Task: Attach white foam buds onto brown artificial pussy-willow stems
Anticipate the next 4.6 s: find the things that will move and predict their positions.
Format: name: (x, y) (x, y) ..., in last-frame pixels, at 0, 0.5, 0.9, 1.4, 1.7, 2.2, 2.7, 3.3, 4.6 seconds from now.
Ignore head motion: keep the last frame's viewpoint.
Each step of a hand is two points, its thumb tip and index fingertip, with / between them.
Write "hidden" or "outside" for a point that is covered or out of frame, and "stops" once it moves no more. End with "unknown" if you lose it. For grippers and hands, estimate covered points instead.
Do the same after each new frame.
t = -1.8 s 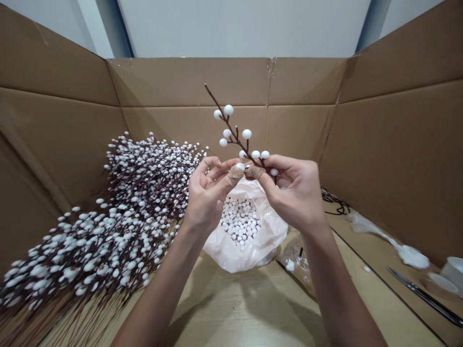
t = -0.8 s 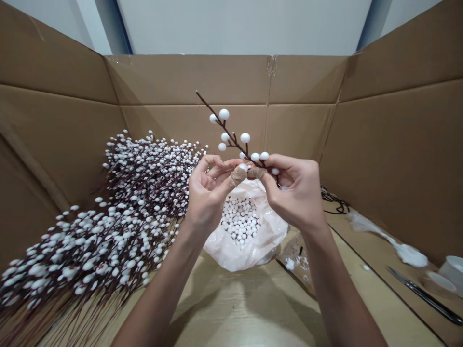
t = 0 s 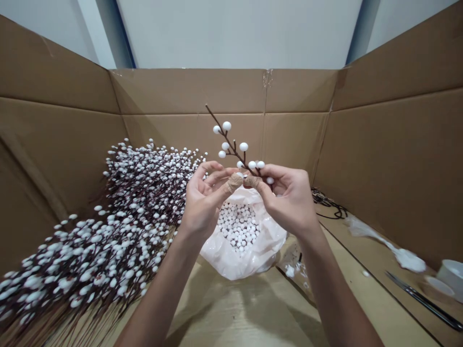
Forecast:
brown stem with white buds: (245, 164) (245, 165) (248, 165) (224, 186) (214, 192) (198, 213) (200, 216) (209, 216) (223, 210)
white foam bud: (239, 176) (241, 178) (240, 176) (211, 190) (199, 195) (183, 205) (185, 207) (196, 212) hidden
left hand: (243, 180)/(221, 169) (248, 181)/(222, 172) (244, 180)/(223, 169) (208, 165)/(203, 153) (200, 165)/(189, 159) (199, 178)/(194, 165) (205, 184)/(200, 168) (217, 189)/(212, 167) (238, 189)/(209, 169)
right hand: (248, 179)/(248, 187) (253, 183)/(246, 186) (246, 179)/(246, 183) (217, 196)/(220, 198) (209, 202)/(212, 190) (236, 192)/(249, 196) (241, 229)/(241, 228) (235, 194)/(228, 189) (246, 173)/(245, 174)

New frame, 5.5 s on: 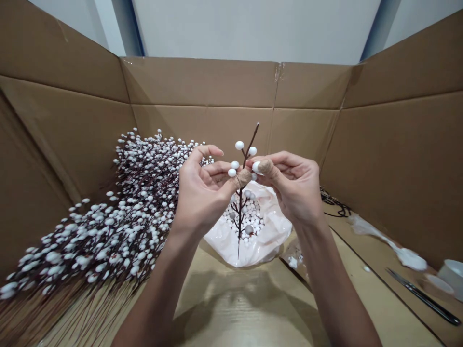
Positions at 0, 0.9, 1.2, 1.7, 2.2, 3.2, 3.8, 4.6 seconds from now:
brown stem with white buds: (241, 195) (234, 207) (233, 206) (232, 205) (222, 213) (214, 219) (211, 224) (206, 225)
white foam bud: (256, 168) (241, 176) (237, 178) (235, 179) (232, 195) (222, 197) (224, 209) (225, 198)
left hand: (258, 173)/(223, 155) (233, 161)/(223, 142) (232, 162)/(220, 142) (227, 163)/(211, 143) (233, 173)/(219, 146) (229, 169)/(221, 142) (225, 178)/(221, 152) (237, 171)/(217, 148)
right hand: (259, 163)/(257, 164) (242, 173)/(242, 172) (238, 178)/(236, 175) (254, 163)/(249, 162) (249, 225)/(241, 224) (250, 232)/(244, 230) (243, 211)/(243, 212) (255, 158)/(253, 153)

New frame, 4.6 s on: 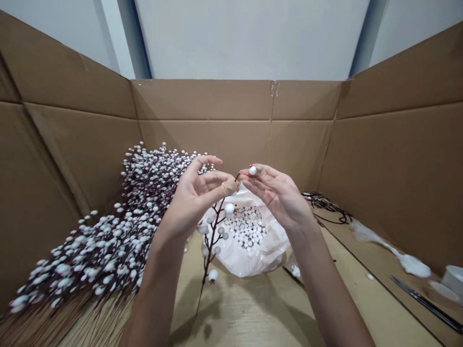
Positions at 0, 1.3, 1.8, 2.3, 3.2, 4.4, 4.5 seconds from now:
brown stem with white buds: (213, 234) (226, 235) (225, 236) (226, 237) (230, 234) (231, 233) (227, 229)
white foam bud: (229, 209) (240, 217) (238, 218) (238, 218) (241, 218) (240, 207) (236, 204)
white foam bud: (252, 171) (251, 178) (249, 180) (248, 181) (250, 186) (239, 173) (235, 171)
left hand: (240, 185)/(222, 165) (250, 191)/(226, 170) (251, 192)/(218, 172) (251, 192)/(215, 173) (252, 192)/(218, 177) (239, 185)/(207, 172) (234, 183)/(201, 171)
right hand: (255, 172)/(253, 168) (253, 179)/(250, 176) (250, 181)/(247, 177) (249, 183)/(247, 178) (252, 180)/(246, 182) (274, 168)/(251, 169) (263, 189)/(245, 181)

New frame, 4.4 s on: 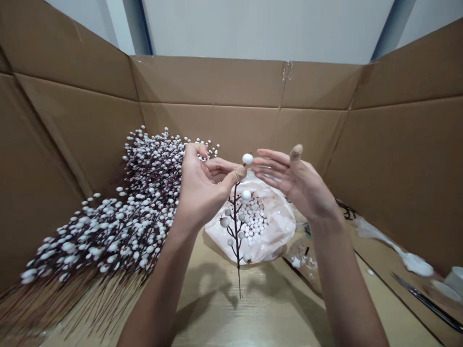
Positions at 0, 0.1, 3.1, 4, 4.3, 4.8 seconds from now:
left hand: (246, 172)/(211, 155) (241, 170)/(205, 154) (263, 189)/(258, 180) outside outside outside
right hand: (287, 154)/(259, 155) (272, 178)/(252, 169) (227, 211)/(230, 211) (252, 311)/(257, 321) outside outside

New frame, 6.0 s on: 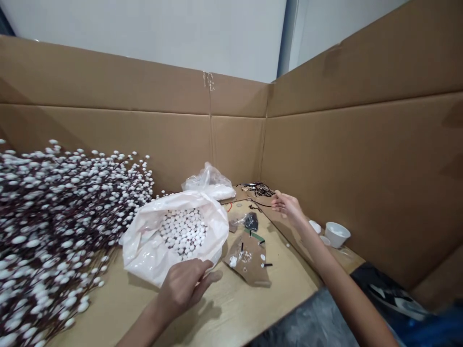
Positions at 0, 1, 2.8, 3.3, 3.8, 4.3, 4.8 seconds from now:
left hand: (213, 272)/(214, 270) (187, 275)/(190, 277) unknown
right hand: (272, 192)/(273, 199) (224, 276)/(220, 275) unknown

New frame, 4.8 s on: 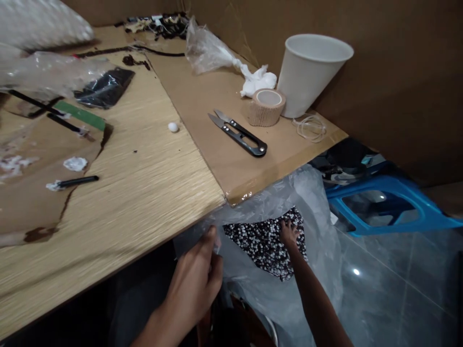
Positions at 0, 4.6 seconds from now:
left hand: (212, 253)/(221, 230) (274, 230)/(272, 224)

